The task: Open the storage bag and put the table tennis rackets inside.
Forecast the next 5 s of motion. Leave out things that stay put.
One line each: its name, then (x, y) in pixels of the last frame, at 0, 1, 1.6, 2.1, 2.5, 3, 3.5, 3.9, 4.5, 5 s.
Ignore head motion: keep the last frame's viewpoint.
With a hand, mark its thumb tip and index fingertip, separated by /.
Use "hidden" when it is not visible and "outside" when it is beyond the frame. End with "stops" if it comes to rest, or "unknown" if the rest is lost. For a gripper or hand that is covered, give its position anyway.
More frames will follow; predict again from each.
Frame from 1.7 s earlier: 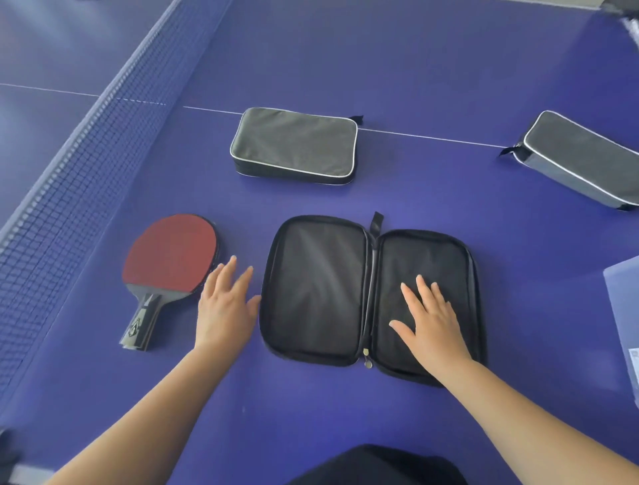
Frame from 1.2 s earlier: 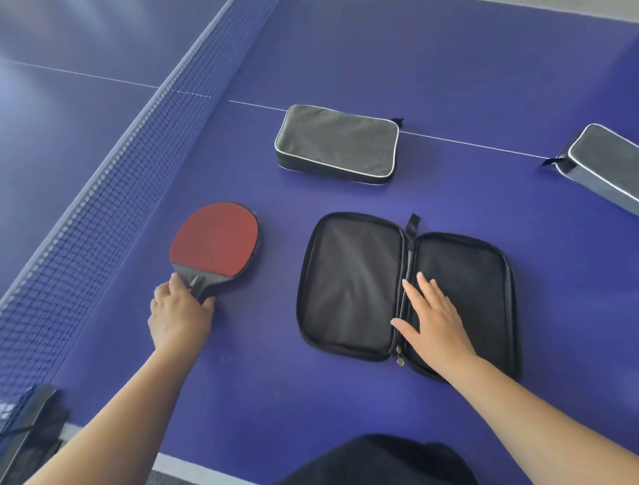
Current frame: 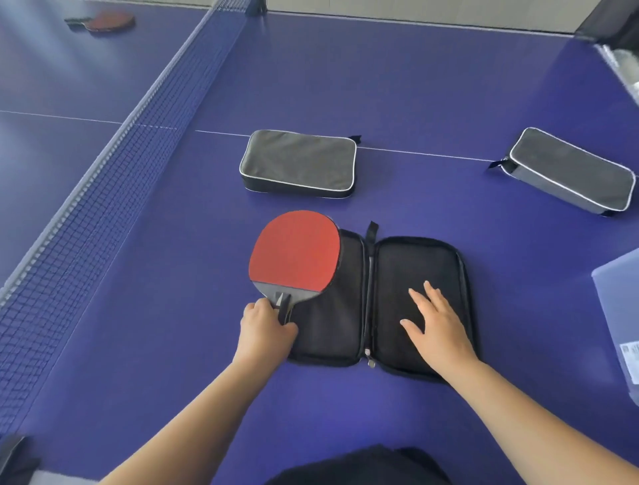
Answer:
gray zippered racket bag with white piping: (373, 302) (373, 302) (373, 302) (373, 302) (372, 303) (435, 299) (431, 302) (426, 305) (389, 299) (386, 295)
red table tennis racket: (294, 260) (420, 286) (422, 287) (421, 288) (421, 288) (421, 288) hidden hidden hidden hidden
left hand: (283, 327)/(275, 323) (420, 346)/(413, 339) (436, 339)/(405, 324) (293, 334)/(257, 324) (275, 330)/(277, 323) (421, 331)/(415, 292) (387, 297)/(365, 275) (404, 304)/(400, 263) (385, 317)/(360, 277) (405, 313)/(353, 301)
right hand: (404, 319)/(412, 288) (453, 361)/(451, 312) (457, 360)/(454, 313) (461, 355)/(462, 315) (459, 346)/(460, 312) (456, 278)/(446, 274) (479, 303)/(480, 306) (471, 308)/(470, 299) (461, 315)/(469, 299) (431, 365)/(449, 353)

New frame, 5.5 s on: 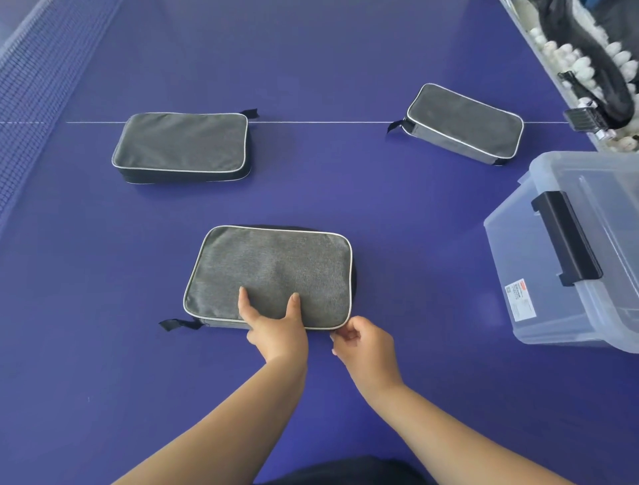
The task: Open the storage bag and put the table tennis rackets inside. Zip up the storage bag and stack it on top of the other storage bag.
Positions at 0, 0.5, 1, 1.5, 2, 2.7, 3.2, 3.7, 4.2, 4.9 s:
gray zippered racket bag with white piping: (272, 277) (263, 276) (257, 278) (254, 274) (249, 274) (254, 273) (271, 282) (278, 288) (279, 284) (284, 299)
left hand: (294, 292)/(241, 291) (270, 298)/(229, 271) (241, 299)/(223, 255) (230, 293)/(222, 249) (224, 293)/(222, 247) (283, 289)/(229, 246) (280, 312)/(260, 241) (304, 269)/(266, 233) (319, 263)/(272, 229) (328, 301)/(302, 248)
right hand: (333, 335)/(335, 338) (347, 327)/(346, 335) (344, 316)/(342, 323) (338, 299)/(334, 305) (328, 295)/(327, 303) (319, 311)/(320, 318) (343, 295)/(338, 302) (372, 284)/(367, 289) (377, 282)/(371, 287) (369, 247)/(369, 255)

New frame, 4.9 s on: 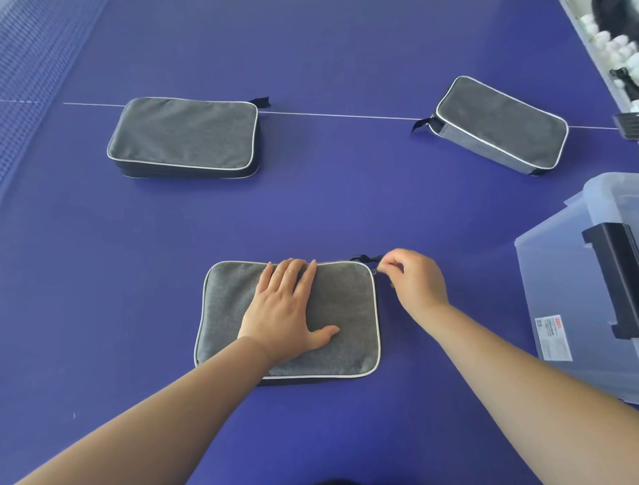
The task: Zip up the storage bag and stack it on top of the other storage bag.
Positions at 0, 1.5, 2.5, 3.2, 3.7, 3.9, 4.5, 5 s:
gray zippered racket bag with white piping: (289, 320) (296, 319) (176, 156) (181, 121) (183, 121) (171, 117) stops
left hand: (337, 326)/(311, 262) (253, 357)/(219, 303) (108, 179)/(68, 122) (123, 135)/(89, 95) (122, 131)/(91, 95) (110, 147)/(82, 107) (120, 288)/(100, 238) outside/(106, 428)
right hand: (386, 265)/(384, 274) (355, 339)/(367, 287) (227, 177)/(245, 139) (219, 138)/(241, 110) (217, 143)/(240, 118) (215, 159)/(236, 129) (236, 265)/(255, 226) (221, 434)/(230, 376)

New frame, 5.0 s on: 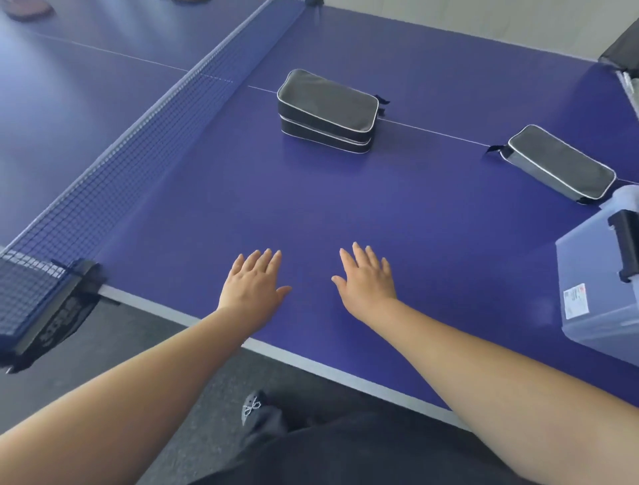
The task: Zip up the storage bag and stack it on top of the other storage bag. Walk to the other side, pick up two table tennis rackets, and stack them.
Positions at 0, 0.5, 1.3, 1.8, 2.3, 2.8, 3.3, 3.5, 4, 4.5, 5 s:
left hand: (289, 281)/(275, 245) (186, 397)/(161, 355) outside outside outside outside outside outside outside outside outside
right hand: (336, 273)/(345, 247) (257, 360)/(266, 319) outside outside outside outside outside outside outside outside outside

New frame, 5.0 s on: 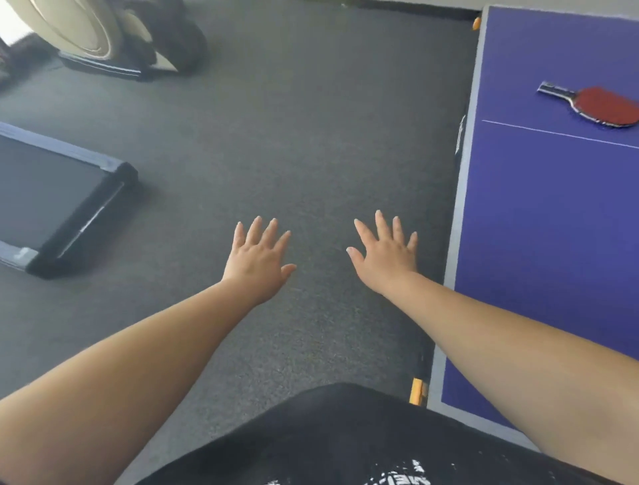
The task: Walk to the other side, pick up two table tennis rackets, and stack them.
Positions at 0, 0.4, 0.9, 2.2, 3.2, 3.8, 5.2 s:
red table tennis racket: (599, 105) (599, 105) (599, 105) (599, 105) (593, 107) (612, 106) outside
left hand: (294, 262)/(287, 226) (317, 173)/(317, 141) (341, 92)/(341, 75) (487, 20)/(500, 11) (548, 34)/(567, 34) (569, 57)/(588, 59) (613, 46)/(629, 49)
right hand: (351, 246)/(360, 219) (374, 176)/(393, 158) (386, 98)/(397, 92) (529, 39)/(549, 38) (558, 75)/(564, 90) (582, 78)/(582, 84) (635, 68)/(637, 81)

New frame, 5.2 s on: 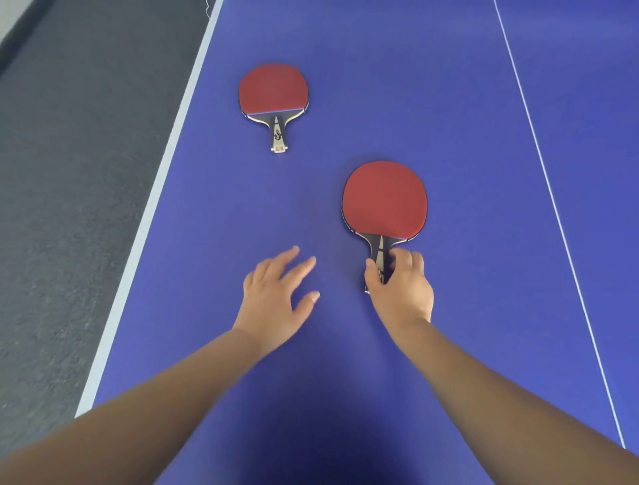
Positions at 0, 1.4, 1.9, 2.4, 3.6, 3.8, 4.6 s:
red table tennis racket: (383, 210) (387, 206) (396, 224) (377, 315) (368, 320) (376, 334) outside
red table tennis racket: (274, 98) (303, 148) (303, 252) (320, 306) (351, 310) (355, 317) outside
left hand: (314, 290)/(312, 260) (310, 199)/(314, 209) (310, 323)/(310, 331) (354, 380)/(363, 379) (380, 362)/(375, 361) (388, 369)/(376, 364) outside
right hand: (371, 261)/(391, 257) (363, 268)/(389, 249) (382, 277)/(398, 278) (358, 366)/(374, 368) (435, 395)/(431, 392) (446, 407)/(441, 398) outside

